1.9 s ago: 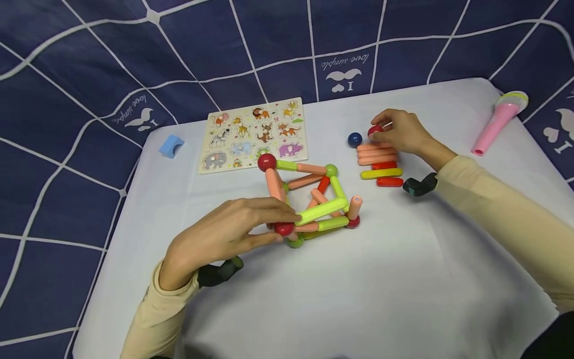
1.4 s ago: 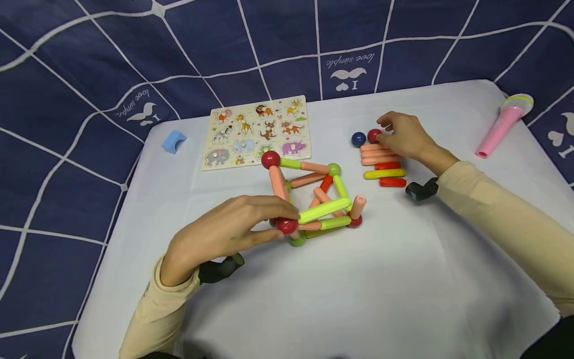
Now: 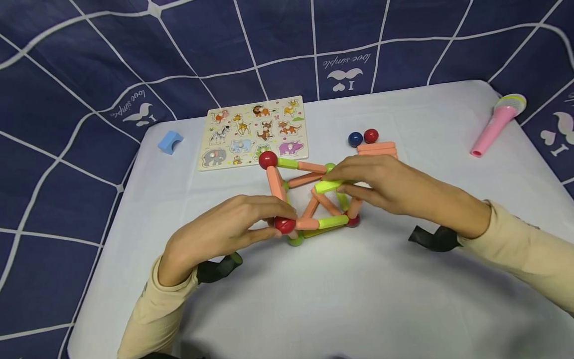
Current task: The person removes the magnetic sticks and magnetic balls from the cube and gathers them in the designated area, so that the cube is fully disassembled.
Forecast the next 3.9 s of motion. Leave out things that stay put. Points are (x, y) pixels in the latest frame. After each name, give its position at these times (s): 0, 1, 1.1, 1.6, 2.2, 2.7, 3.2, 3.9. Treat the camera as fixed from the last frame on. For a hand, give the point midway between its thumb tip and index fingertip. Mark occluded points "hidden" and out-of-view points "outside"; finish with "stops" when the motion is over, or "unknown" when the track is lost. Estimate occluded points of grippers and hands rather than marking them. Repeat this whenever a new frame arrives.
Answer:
long lime green magnetic stick: (332, 185) (388, 190) (388, 191) (398, 187) stops
long peach magnetic stick: (354, 207) (354, 207) (354, 207) (356, 204) (358, 201) (386, 198) (392, 196) (401, 198)
right hand: (331, 190) (388, 195) (389, 197) (357, 216) (352, 217) (399, 202) (409, 205) (355, 224)

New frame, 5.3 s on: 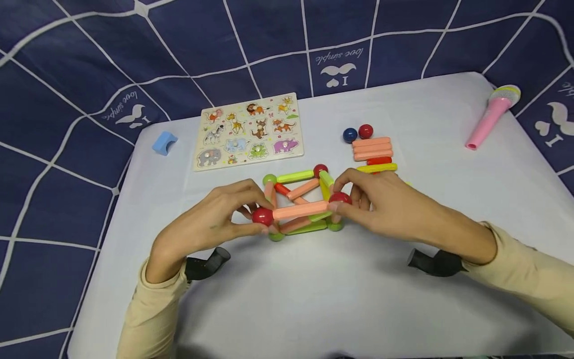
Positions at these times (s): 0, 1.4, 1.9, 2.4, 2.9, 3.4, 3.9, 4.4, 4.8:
red magnetic ball: (340, 202) (341, 205) (344, 204) (380, 150) (386, 127) (381, 130) stops
long peach magnetic stick: (300, 210) (300, 210) (300, 210) (300, 210) (300, 210) (300, 210) (289, 213) (300, 199) (369, 187)
right hand: (332, 201) (329, 211) (330, 211) (371, 149) (385, 123) (371, 113) (277, 221) (294, 201) (361, 190)

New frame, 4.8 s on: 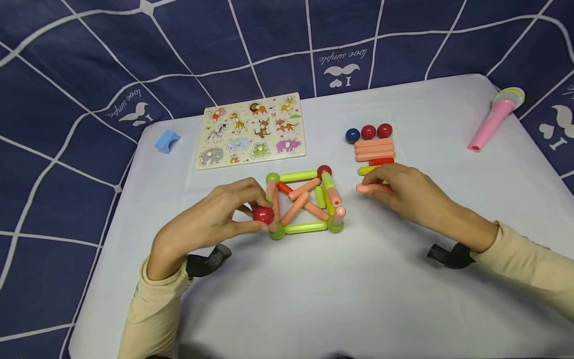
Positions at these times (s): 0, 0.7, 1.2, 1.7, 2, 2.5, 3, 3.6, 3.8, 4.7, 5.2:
long peach magnetic stick: (372, 187) (377, 200) (384, 199) stops
long peach magnetic stick: (339, 215) (339, 215) (338, 216) (344, 211) (365, 209) (383, 207) stops
short peach magnetic stick: (334, 196) (334, 196) (334, 196) (334, 196) (334, 196) (334, 196) (334, 196) (336, 196) (343, 197) (386, 217) hidden
right hand: (363, 190) (365, 204) (332, 228) (343, 222) (376, 219) (407, 217) (376, 204) (329, 201) (337, 202) (396, 226) (353, 195)

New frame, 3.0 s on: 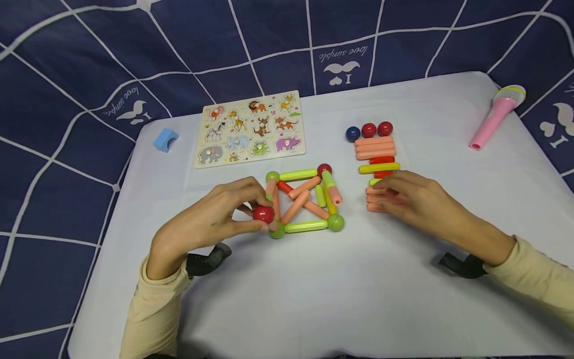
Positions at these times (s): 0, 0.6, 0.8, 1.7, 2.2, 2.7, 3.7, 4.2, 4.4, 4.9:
short peach magnetic stick: (335, 195) (337, 195) (344, 196) (387, 216) hidden hidden (393, 215) stops
long lime green magnetic stick: (327, 179) (327, 179) (327, 179) (327, 179) (327, 179) (329, 182) (392, 227) (384, 224) stops
left hand: (265, 226) (264, 224) (264, 225) (265, 226) (266, 227) (266, 226) (265, 226) (266, 225) (267, 224) (256, 188)
right hand: (377, 203) (329, 200) (338, 201) (397, 225) (354, 193) (322, 178) (406, 234) (405, 233) (392, 232) (343, 234)

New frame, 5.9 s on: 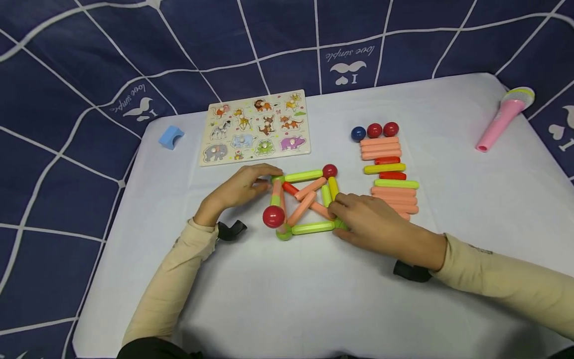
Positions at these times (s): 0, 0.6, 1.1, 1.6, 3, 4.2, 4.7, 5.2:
red magnetic ball: (274, 216) (304, 225) (335, 208) (335, 209) hidden (409, 142) stops
long peach magnetic stick: (281, 229) (308, 226) (332, 224) hidden (335, 220) (338, 216) (428, 158) (426, 158)
short lime green magnetic stick: (275, 200) (289, 218) (313, 217) stops
long peach magnetic stick: (277, 187) (277, 209) (291, 226) hidden hidden (291, 229) stops
green magnetic ball: (284, 233) (307, 242) (331, 232) stops
left hand: (273, 181) (264, 204) (293, 227) (331, 224) (321, 235) (279, 235) stops
right hand: (333, 229) (345, 207) (337, 190) (327, 217) unknown

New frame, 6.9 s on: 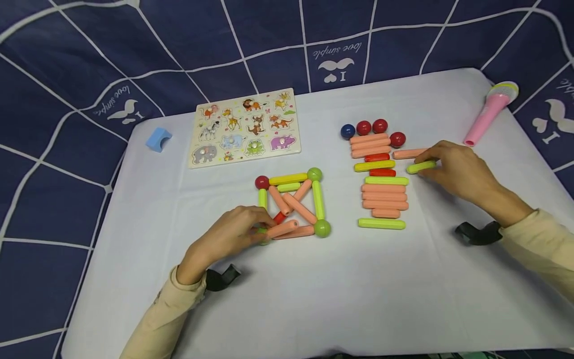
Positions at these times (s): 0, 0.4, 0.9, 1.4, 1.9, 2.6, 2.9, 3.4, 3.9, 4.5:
long peach magnetic stick: (282, 228) (282, 229) (281, 229) (308, 212) (432, 174) stops
green magnetic ball: (322, 228) (322, 228) (322, 228) (322, 228) (322, 228) (322, 228) (322, 228) (319, 229) (328, 236) (425, 139)
left hand: (268, 237) (268, 237) (267, 237) (268, 237) (267, 237) (268, 230) (286, 234) (291, 235) (286, 238) (259, 239)
right hand: (418, 166) (403, 165) (277, 231) (311, 213) (437, 173) (426, 174) (336, 227) (315, 232) (322, 238) (423, 137)

